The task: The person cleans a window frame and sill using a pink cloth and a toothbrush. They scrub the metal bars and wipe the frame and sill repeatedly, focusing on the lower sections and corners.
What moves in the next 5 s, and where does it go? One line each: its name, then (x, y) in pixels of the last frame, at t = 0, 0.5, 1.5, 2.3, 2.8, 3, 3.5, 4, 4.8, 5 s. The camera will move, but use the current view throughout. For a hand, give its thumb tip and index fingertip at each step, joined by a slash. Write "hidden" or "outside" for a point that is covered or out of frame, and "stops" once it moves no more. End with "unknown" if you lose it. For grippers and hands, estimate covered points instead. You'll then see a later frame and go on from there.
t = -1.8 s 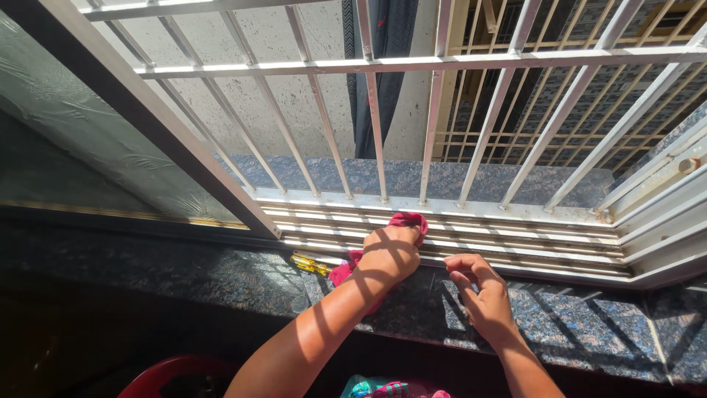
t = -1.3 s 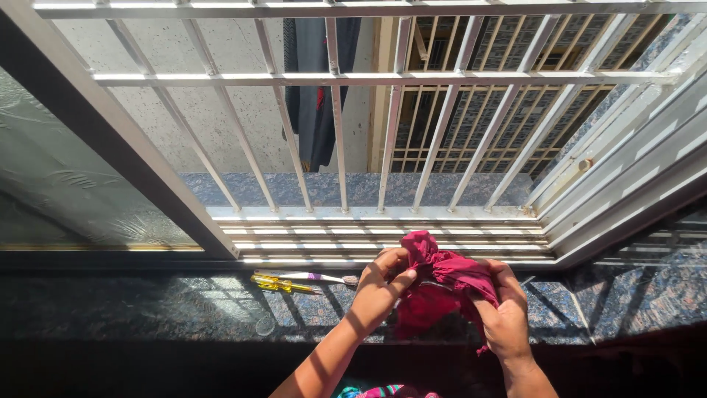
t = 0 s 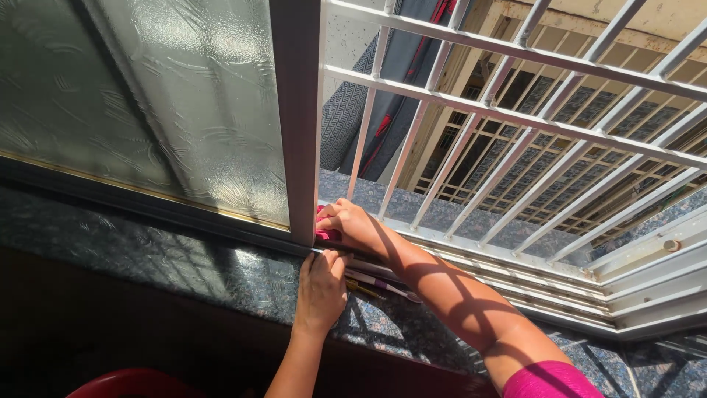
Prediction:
pink cloth: (325, 224) (403, 246) (564, 290) (418, 248) (557, 314) (569, 321) (495, 299) (603, 342) (640, 375) (520, 303)
left hand: (341, 274)/(347, 254) (344, 268)/(349, 253) (350, 259)/(346, 263) (397, 280)/(392, 263) (429, 288)/(424, 274) (429, 289)/(425, 275) (452, 299)/(451, 276) (441, 309)/(444, 286) (424, 291)/(428, 279) (429, 298)/(431, 291)
right hand: (332, 237)/(319, 231) (409, 255)/(396, 246) (577, 301)/(555, 284) (409, 275)/(399, 253) (580, 344)/(557, 305) (600, 330)/(574, 302) (488, 310)/(478, 294) (626, 370)/(618, 344) (662, 385)/(655, 365) (521, 330)/(520, 303)

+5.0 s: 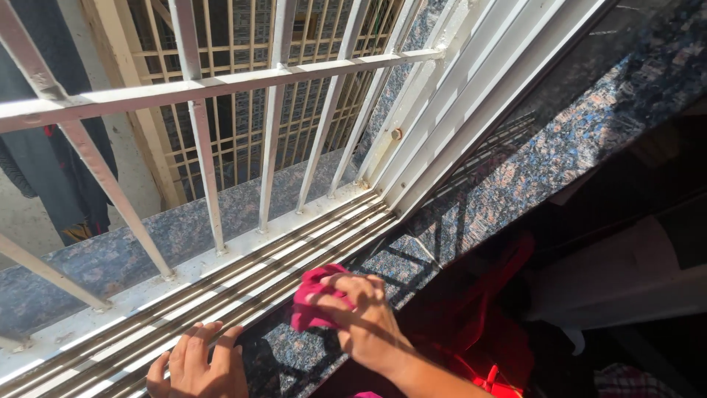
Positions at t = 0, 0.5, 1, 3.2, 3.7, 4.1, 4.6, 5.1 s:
pink cloth: (318, 295) (440, 280) (330, 279) outside (482, 207) (493, 194) (505, 179) (679, 168)
left hand: (236, 346)/(233, 338) (243, 346)/(233, 339) (223, 308)/(216, 301) (451, 158)/(466, 125) (449, 26)/outside (475, 22)/outside (462, 29)/outside (544, 93)/(568, 13)
right hand: (333, 317)/(317, 301) (448, 270)/(444, 257) (339, 299)/(312, 291) outside (497, 183)/(470, 163) unknown

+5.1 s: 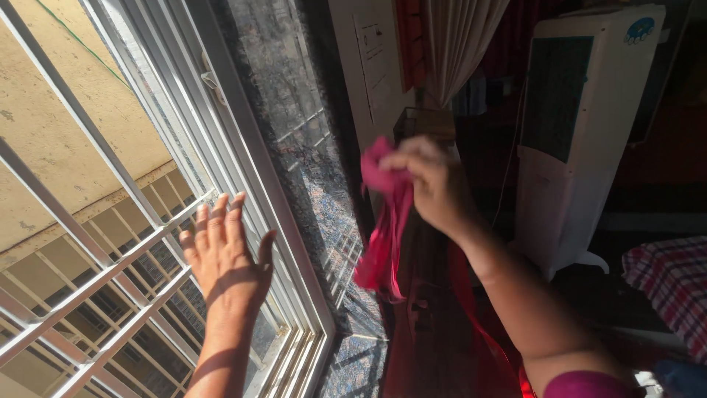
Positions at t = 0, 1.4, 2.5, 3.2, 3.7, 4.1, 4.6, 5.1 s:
pink cloth: (386, 205) (381, 217) (401, 215) (432, 266) (420, 262) outside outside outside
left hand: (275, 233)/(237, 194) (367, 217)/(349, 192) (388, 221)/(393, 201) (393, 226)/(398, 216) (405, 308)/(383, 275) outside unknown
right hand: (421, 177)/(393, 170) (385, 227)/(379, 207) (396, 210)/(387, 201) (420, 264)/(414, 257) (432, 253)/(424, 236) outside/(376, 382) outside outside

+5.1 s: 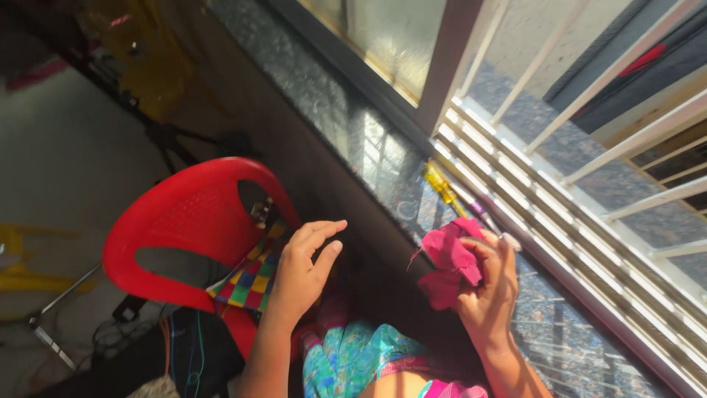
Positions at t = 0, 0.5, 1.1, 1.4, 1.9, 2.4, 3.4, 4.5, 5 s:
pink cloth: (451, 260) (449, 238) (598, 338) (557, 270) (448, 164) (370, 163) (367, 176) (385, 164) outside
purple toothbrush and yellow screwdriver: (462, 199) (462, 199) (462, 199) (443, 210) (334, 173) (315, 172) (314, 142) (347, 116) (423, 182)
left hand: (336, 243)/(341, 224) (383, 203)/(389, 188) (438, 198)/(451, 183) (427, 197)/(440, 177) (324, 176)/(327, 172) (303, 172)/(320, 184) (331, 155)/(322, 153) (350, 126)/(340, 124) (420, 176)/(418, 177)
right hand: (458, 265)/(468, 242) (437, 265)/(447, 228) (611, 361)/(638, 332) (546, 291)/(542, 257) (421, 172)/(415, 157) (374, 192)/(351, 165) (375, 167)/(349, 158) (380, 164)/(384, 154) outside

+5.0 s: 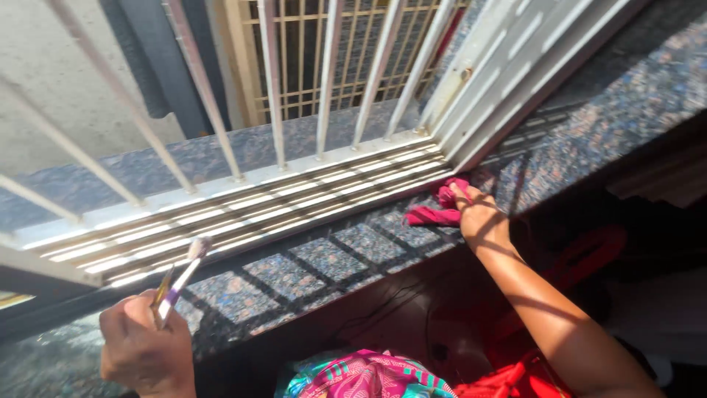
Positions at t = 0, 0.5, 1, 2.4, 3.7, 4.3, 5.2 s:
pink cloth: (444, 202) (508, 248) outside hidden hidden hidden (104, 259)
purple toothbrush and yellow screwdriver: (171, 291) (283, 229) (336, 98) hidden outside outside outside
left hand: (156, 301)/(154, 305) (265, 252)/(265, 233) (300, 72)/(304, 41) unknown
right hand: (462, 207)/(447, 184) (531, 266)/(518, 258) unknown

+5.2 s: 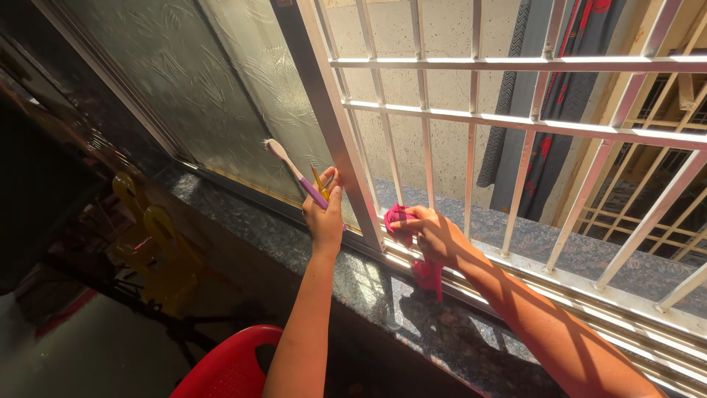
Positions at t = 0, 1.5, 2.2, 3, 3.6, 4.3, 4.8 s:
pink cloth: (411, 241) (398, 275) (413, 299) (407, 271) (405, 260) (428, 247) (450, 289)
purple toothbrush and yellow screwdriver: (308, 182) (352, 250) (343, 249) (344, 251) (348, 248) (382, 248) (366, 262)
frosted glass sliding window pane: (226, 111) (226, 111) (226, 111) (255, 141) (191, 159) (209, 165) (289, 165)
left hand: (336, 189)/(331, 171) (366, 244)/(362, 229) (365, 243)/(364, 234) (368, 244)/(369, 237) (372, 244)/(376, 240) (411, 253)/(412, 252) (386, 267)/(388, 253)
right hand: (405, 236)/(391, 223) (401, 253)/(397, 246) (408, 267)/(404, 267) (401, 259)/(407, 254) (414, 247)/(406, 247) (443, 240)/(433, 230) (462, 294)/(449, 265)

